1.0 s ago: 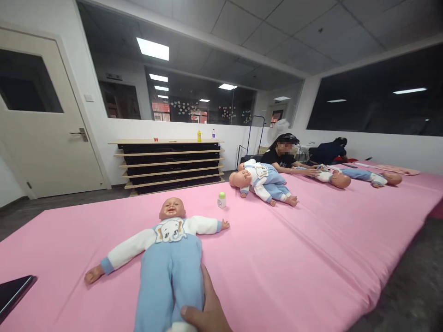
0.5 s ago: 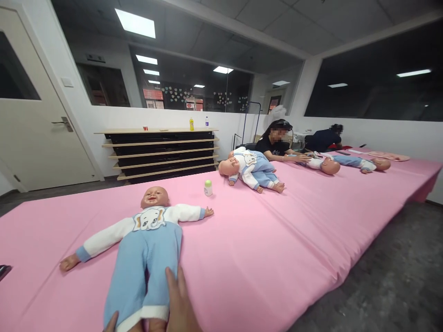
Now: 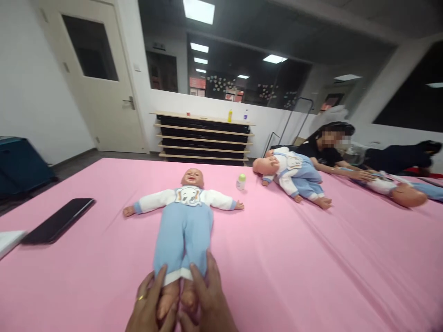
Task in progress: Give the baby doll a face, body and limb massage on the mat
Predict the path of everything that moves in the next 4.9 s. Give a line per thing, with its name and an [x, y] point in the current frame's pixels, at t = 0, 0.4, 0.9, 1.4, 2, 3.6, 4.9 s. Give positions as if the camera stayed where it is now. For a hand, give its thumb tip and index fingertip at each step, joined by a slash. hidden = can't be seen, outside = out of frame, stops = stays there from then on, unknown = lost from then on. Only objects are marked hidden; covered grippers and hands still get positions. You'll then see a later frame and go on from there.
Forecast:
baby doll in blue and white elephant outfit: [187, 217] [187, 215] [187, 215] [190, 209] [190, 208] [189, 210] [190, 213]
right hand: [184, 314]/[192, 264] [190, 290]/[197, 254] [190, 197]/[201, 183] unknown

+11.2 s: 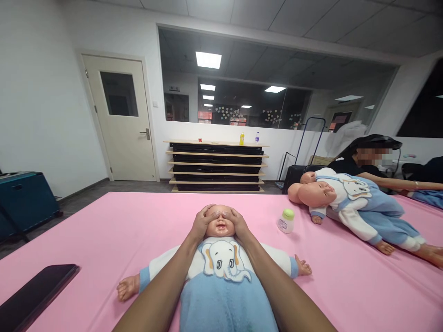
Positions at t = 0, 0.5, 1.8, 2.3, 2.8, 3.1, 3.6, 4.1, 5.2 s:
baby doll in blue and white elephant outfit: [224, 276] [224, 275] [224, 276] [224, 277] [224, 276] [224, 276] [225, 276] [224, 277] [226, 286]
left hand: [218, 213]/[217, 205] [214, 209]/[217, 205] [216, 211]/[217, 205] [218, 213]/[218, 205] [216, 211]/[218, 205] [215, 211]/[217, 205] [218, 213]/[218, 205] [213, 208]/[217, 205] [224, 234]/[214, 209]
right hand: [225, 213]/[223, 208] [227, 211]/[223, 208] [227, 212]/[224, 209] [226, 213]/[224, 209] [228, 211]/[224, 209] [227, 212]/[224, 209] [226, 213]/[224, 209] [232, 210]/[230, 208] [224, 232]/[234, 209]

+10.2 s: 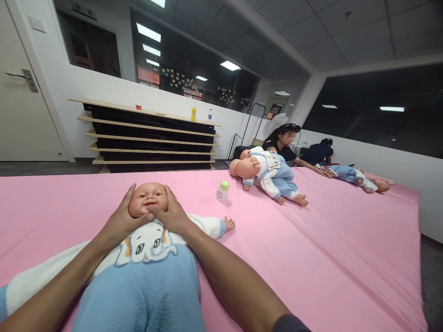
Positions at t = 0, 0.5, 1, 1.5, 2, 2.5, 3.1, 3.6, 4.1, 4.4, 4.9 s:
left hand: [155, 210]/[136, 184] [148, 204]/[138, 185] [146, 203]/[139, 185] [146, 204]/[138, 185] [151, 211]/[138, 185] [141, 202]/[138, 186] [145, 205]/[138, 186] [146, 205]/[137, 185] [139, 201]/[136, 186] [150, 211]/[136, 185] [142, 203]/[136, 187]
right hand: [151, 208]/[168, 184] [156, 202]/[168, 184] [159, 200]/[168, 184] [153, 204]/[168, 185] [151, 210]/[169, 185] [159, 201]/[168, 185] [160, 200]/[168, 185] [151, 209]/[167, 185] [152, 207]/[167, 184] [156, 203]/[167, 184] [157, 201]/[165, 184]

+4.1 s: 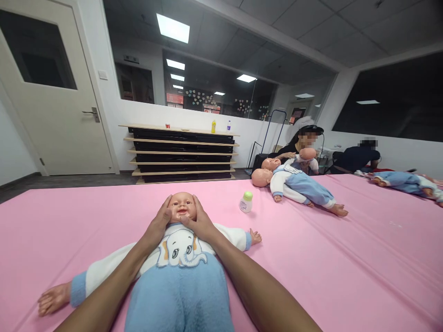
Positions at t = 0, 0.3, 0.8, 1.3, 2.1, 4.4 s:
left hand: [174, 210]/[170, 196] [183, 218]/[170, 194] [176, 211]/[170, 196] [173, 209]/[170, 196] [168, 207]/[170, 196] unknown

